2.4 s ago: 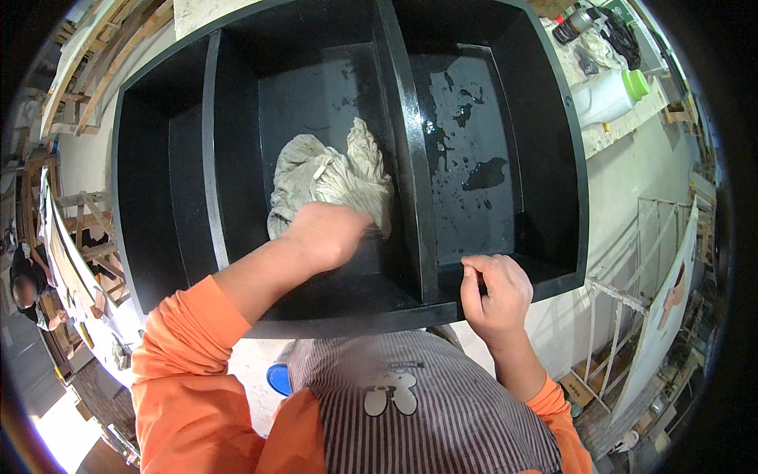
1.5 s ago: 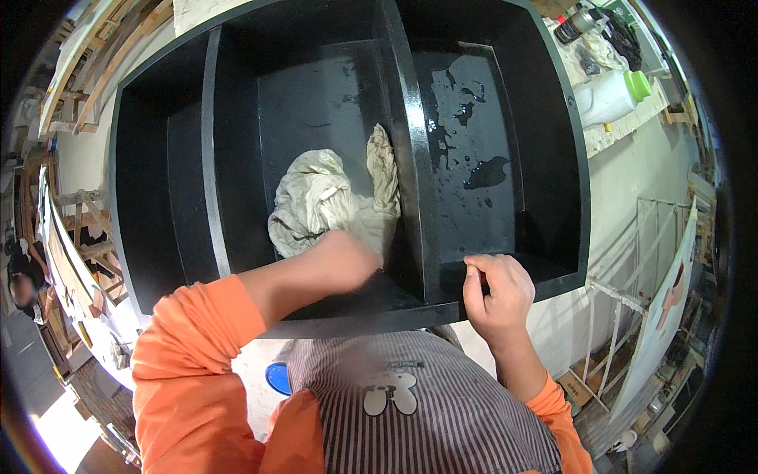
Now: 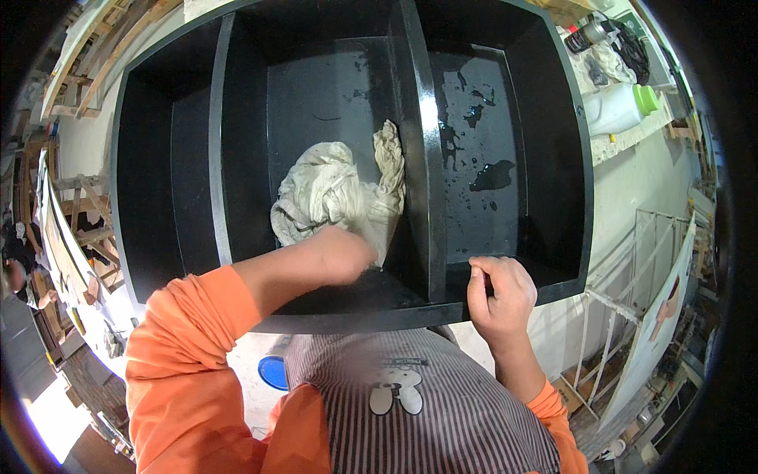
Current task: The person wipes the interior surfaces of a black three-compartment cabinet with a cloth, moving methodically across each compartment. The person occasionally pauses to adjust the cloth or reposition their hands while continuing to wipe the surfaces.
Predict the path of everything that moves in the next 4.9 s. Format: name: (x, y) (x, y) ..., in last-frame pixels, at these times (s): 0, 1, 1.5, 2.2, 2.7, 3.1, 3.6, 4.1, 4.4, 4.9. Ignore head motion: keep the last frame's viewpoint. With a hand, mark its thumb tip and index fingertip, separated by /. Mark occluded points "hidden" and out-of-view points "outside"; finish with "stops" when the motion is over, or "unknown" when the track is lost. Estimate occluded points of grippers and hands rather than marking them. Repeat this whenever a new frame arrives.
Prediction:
off-white cleaning cloth: (335, 196) (340, 208) (344, 204) (352, 196) (351, 173) (326, 90) (336, 86) (358, 189) (351, 189) (352, 161)
small metal scraper blade: hidden hidden hidden hidden hidden hidden hidden (398, 175) (398, 180) (398, 130)
left hand: (363, 264)/(359, 259) (361, 264)/(363, 263) (375, 266)/(371, 268) (374, 266)/(374, 262) (376, 218)/(372, 220) (371, 95)/(368, 96) (339, 119)/(340, 108) (378, 207)/(378, 193) (381, 202)/(381, 179) (382, 139)/(381, 141)

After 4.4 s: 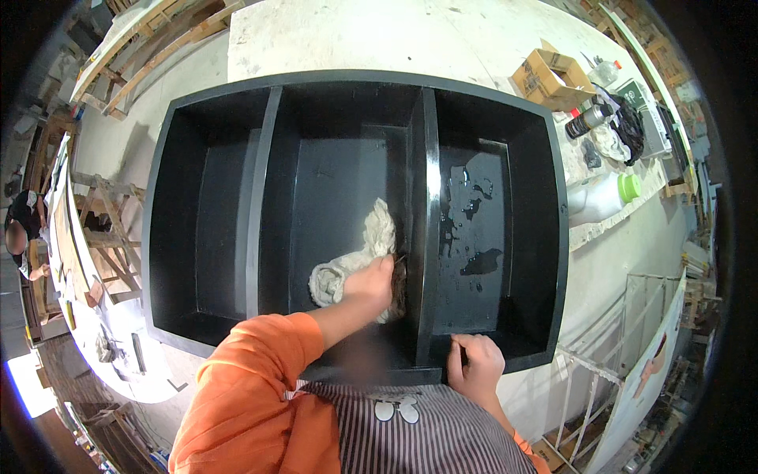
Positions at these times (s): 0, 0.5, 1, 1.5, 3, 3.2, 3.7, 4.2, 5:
off-white cleaning cloth: (358, 261) (362, 236) (363, 166) (361, 169) (344, 248) (337, 271) (349, 259) (348, 169) (380, 146)
small metal scraper blade: (399, 257) (405, 212) (404, 129) hidden (210, 322) (224, 330) (231, 340) (236, 351) (231, 340)
left hand: (382, 275)/(385, 255) (390, 220)/(389, 221) (391, 130)/(393, 144) (381, 161)/(379, 154) (214, 315)/(209, 330) (221, 317)/(216, 330) (230, 327)/(221, 337) (236, 338)/(226, 346) (229, 332)/(221, 340)
right hand: (455, 345)/(457, 340) (456, 349)/(458, 343) (456, 351)/(458, 345) (455, 343)/(458, 338) (333, 286)/(333, 279) (323, 319)/(323, 314) (337, 269)/(329, 259) (328, 155)/(325, 148) (407, 130)/(418, 124)

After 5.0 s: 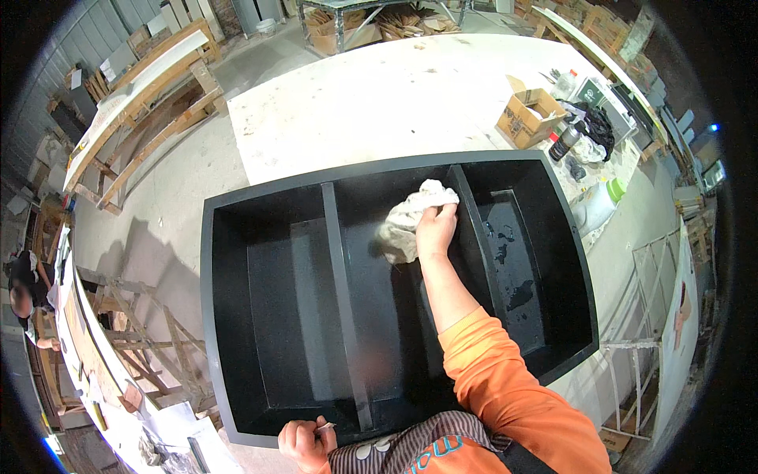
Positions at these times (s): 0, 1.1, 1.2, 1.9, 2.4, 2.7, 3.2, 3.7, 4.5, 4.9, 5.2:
off-white cleaning cloth: (412, 220) (376, 234) (377, 234) (398, 252) (402, 247) (401, 249) (392, 263) (417, 336) (580, 422) (568, 394) (534, 407)
small metal scraper blade: (324, 427) (329, 426) (330, 426) (334, 423) (335, 428) (335, 432) (331, 430) (327, 407) (307, 403) stops
left hand: (319, 420)/(315, 429) (322, 418)/(317, 428) (323, 417)/(317, 428) (329, 414)/(321, 426) (330, 419)/(322, 428) (328, 423)/(324, 430) (325, 420)/(319, 429) (321, 402)/(315, 415) (304, 403)/(303, 411) stops
right hand: (433, 202)/(440, 193) (382, 230)/(391, 218) (387, 231)/(396, 218) (403, 257)/(406, 247) (414, 222)/(431, 207) (401, 214)/(436, 198) (402, 237)/(395, 222) (398, 325)/(403, 311) (623, 405)/(619, 406) (589, 408)/(585, 403) (606, 402)/(597, 398)

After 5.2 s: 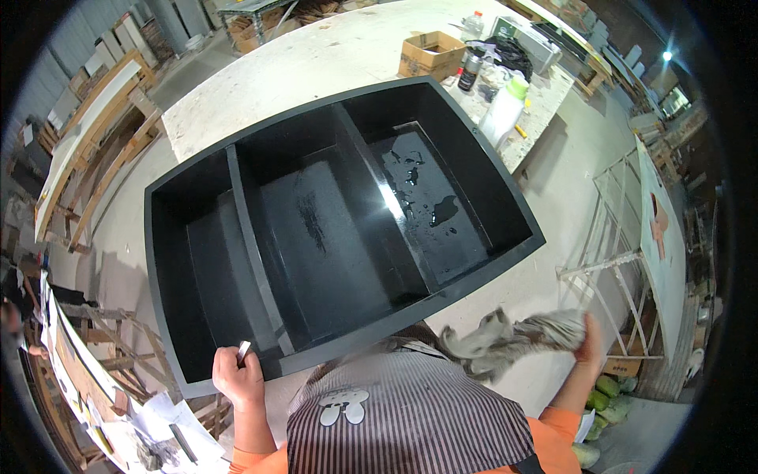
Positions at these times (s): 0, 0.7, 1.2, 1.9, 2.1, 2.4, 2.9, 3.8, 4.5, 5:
off-white cleaning cloth: (512, 338) (599, 237) (298, 252) (331, 262) (344, 261) (354, 261) (339, 222) (322, 212) (327, 265) (298, 240)
small metal scraper blade: (243, 351) (259, 349) (265, 352) (269, 358) (271, 359) (274, 362) (276, 366) (485, 213) (518, 224) (524, 223)
left hand: (242, 352)/(240, 359) (254, 348)/(249, 358) (256, 348)/(251, 361) (260, 353)/(254, 365) (261, 354)/(255, 365) (264, 357)/(256, 364) (266, 360)/(258, 368) (330, 250)/(315, 238) (371, 301)/(364, 307) (327, 239)/(322, 237)
right hand: (590, 315)/(580, 313) (704, 185)/(687, 154) (322, 269)/(317, 256) (342, 338)/(334, 317) (386, 317)/(372, 306) (411, 289)/(397, 291) (355, 188)/(347, 184) (475, 239)/(465, 243) (504, 232)/(496, 232) (508, 229)/(500, 229)

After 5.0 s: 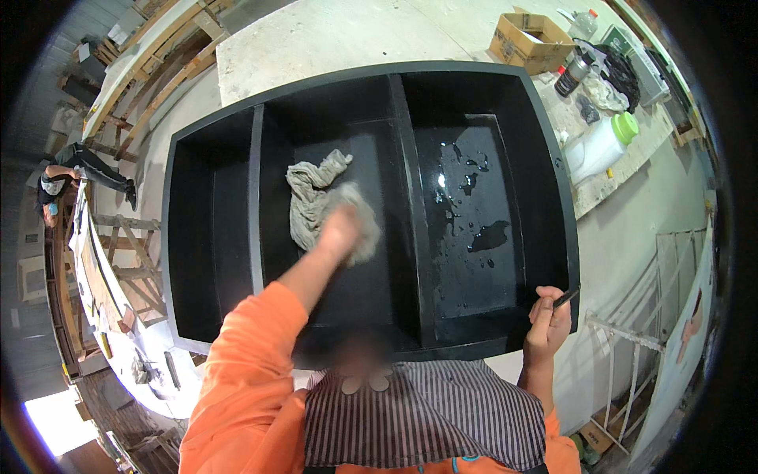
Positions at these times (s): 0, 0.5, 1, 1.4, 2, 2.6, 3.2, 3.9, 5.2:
off-white cleaning cloth: (328, 211) (342, 224) (345, 192) (349, 171) (333, 178) (336, 194) (335, 193) (332, 207) (336, 204)
small metal scraper blade: (566, 297) (563, 294) (558, 291) (550, 298) (551, 302) (552, 296) (548, 303) (555, 307) (548, 304)
left hand: (359, 218)/(356, 212) (389, 273)/(401, 242) (395, 196)/(399, 167) (390, 155)/(393, 132) (350, 152)/(321, 144) (337, 162)/(311, 158) (358, 168)/(349, 146) (331, 171)/(297, 170) (327, 158)/(309, 151)
right hand: (547, 296)/(539, 290) (544, 295)/(537, 290) (540, 298)/(533, 294) (538, 306)/(531, 302) (539, 305)/(531, 301) (538, 300)/(530, 299) (535, 306)/(526, 303) stops

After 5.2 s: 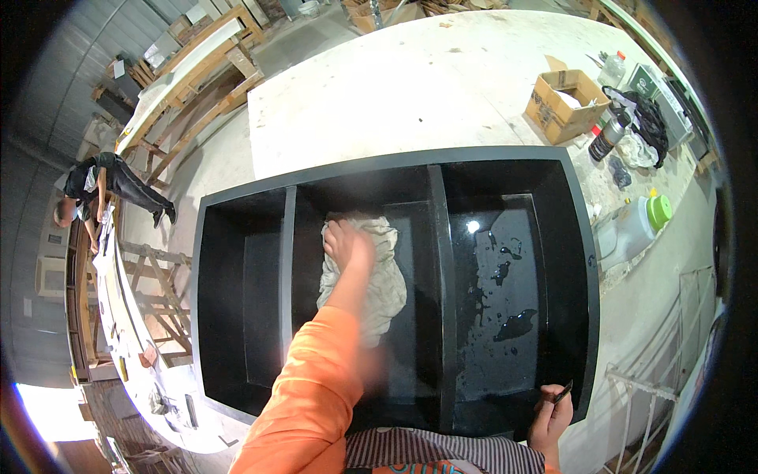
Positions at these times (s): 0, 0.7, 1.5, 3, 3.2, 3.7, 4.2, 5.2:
off-white cleaning cloth: (367, 278) (365, 284) (352, 265) (355, 248) (359, 254) (372, 297) (378, 292) (390, 267)
small metal scraper blade: (563, 392) (553, 397) (546, 406) (549, 399) (548, 395) (551, 388) (554, 396) (559, 394)
left hand: (359, 231)/(342, 222) (351, 236)/(349, 231) (326, 252)/(324, 241) (339, 251)/(331, 229) (345, 255)/(338, 248) (335, 259)/(333, 250) (358, 233)/(337, 225) (413, 235)/(418, 215)
right hand: (549, 394)/(543, 391) (542, 400)/(537, 396) (539, 405)/(534, 400) (538, 406)/(536, 395) (539, 401)/(535, 392) (541, 392)/(534, 389) (545, 396)/(540, 391) (548, 395)/(543, 394)

